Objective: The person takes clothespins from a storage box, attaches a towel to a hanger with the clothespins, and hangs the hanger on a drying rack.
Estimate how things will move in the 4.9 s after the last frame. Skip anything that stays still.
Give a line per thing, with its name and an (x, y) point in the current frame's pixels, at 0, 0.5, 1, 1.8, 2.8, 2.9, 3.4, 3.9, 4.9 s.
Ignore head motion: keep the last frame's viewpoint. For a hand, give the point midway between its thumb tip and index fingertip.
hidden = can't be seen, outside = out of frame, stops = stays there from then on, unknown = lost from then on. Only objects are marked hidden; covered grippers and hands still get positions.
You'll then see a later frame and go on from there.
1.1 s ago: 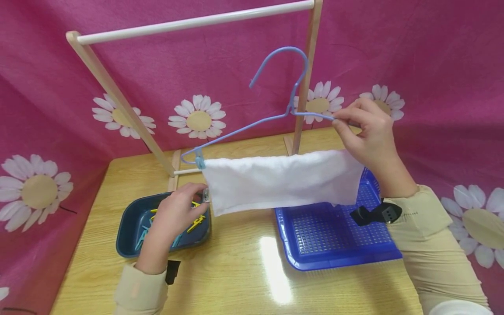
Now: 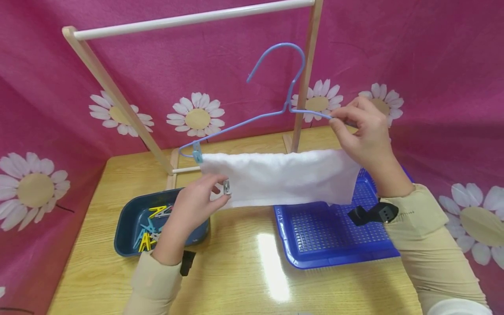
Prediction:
light blue wire hanger: (287, 109) (285, 111) (284, 113) (279, 115) (261, 110) (258, 110) (250, 111) (247, 112) (243, 113)
white towel: (281, 178) (280, 179) (278, 179) (280, 183) (281, 187) (278, 189) (272, 192) (235, 182) (243, 182)
grey clothespin: (227, 187) (239, 180) (254, 175) (274, 170) (283, 163) (283, 161) (290, 154) (299, 148) hidden
teal clothespin: (197, 153) (196, 154) (195, 154) (192, 155) (179, 154) (176, 154) (167, 157) (164, 160) (161, 162)
left hand: (233, 188) (245, 180) (259, 176) (277, 171) (287, 163) (287, 162) (293, 154) (301, 149) (310, 146)
right hand: (332, 119) (329, 122) (329, 124) (325, 125) (309, 123) (307, 122) (300, 122) (298, 123) (295, 123)

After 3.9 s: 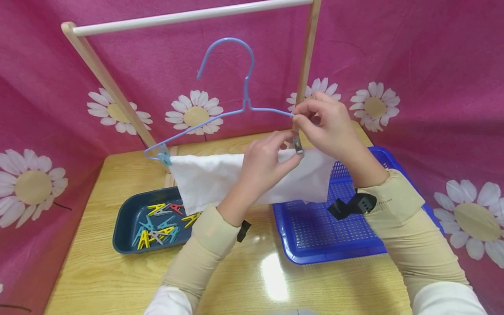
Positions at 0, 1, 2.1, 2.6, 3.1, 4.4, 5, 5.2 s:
light blue wire hanger: (247, 108) (242, 109) (241, 111) (240, 114) (237, 119) (234, 122) (237, 115) (238, 113)
white towel: (235, 178) (242, 178) (245, 178) (244, 179) (241, 181) (227, 186) (230, 183) (230, 182)
teal clothespin: (164, 156) (160, 158) (161, 159) (161, 159) (157, 164) (142, 186) (144, 163) (141, 157)
left hand: (299, 145) (309, 142) (319, 145) (317, 144) (308, 144) (303, 140) (306, 143) (309, 144)
right hand: (297, 119) (293, 119) (293, 121) (291, 123) (287, 126) stops

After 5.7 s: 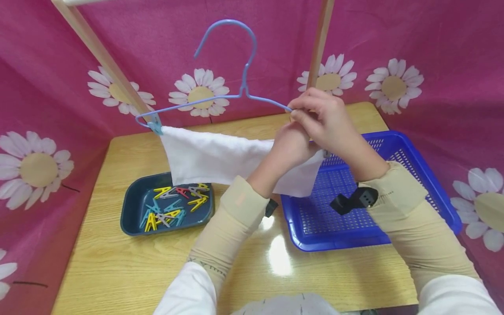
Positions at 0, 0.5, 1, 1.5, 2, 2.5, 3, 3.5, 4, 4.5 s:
light blue wire hanger: (244, 94) (245, 93) (240, 96) (252, 87) (266, 81) (274, 77) (279, 76) (280, 77) stops
white towel: (240, 160) (245, 162) (247, 168) (253, 156) (276, 164) (272, 154) stops
teal clothespin: (155, 124) (158, 131) (161, 145) (173, 127) (181, 122) (187, 115) (190, 114) (192, 113) stops
left hand: (321, 131) (327, 132) (326, 128) (321, 133) (295, 136) (259, 140) (212, 148) (170, 174) (140, 203) (133, 216)
right hand: (292, 113) (295, 111) (294, 107) (306, 102) (318, 98) (323, 96) (327, 95) stops

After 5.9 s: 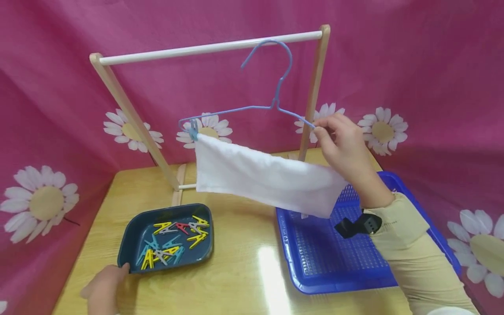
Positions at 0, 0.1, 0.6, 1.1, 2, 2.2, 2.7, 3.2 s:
light blue wire hanger: (275, 106) (272, 102) (241, 82) (230, 76) (232, 90) (231, 90) (230, 90) hidden
white towel: (267, 178) (265, 175) (240, 159) (233, 151) (233, 153) (231, 155) (232, 156) hidden
teal clothespin: (194, 130) (192, 123) (175, 101) (178, 89) (190, 98) (189, 98) (190, 99) hidden
right hand: (314, 129) (311, 127) (277, 111) (263, 105) (257, 117) stops

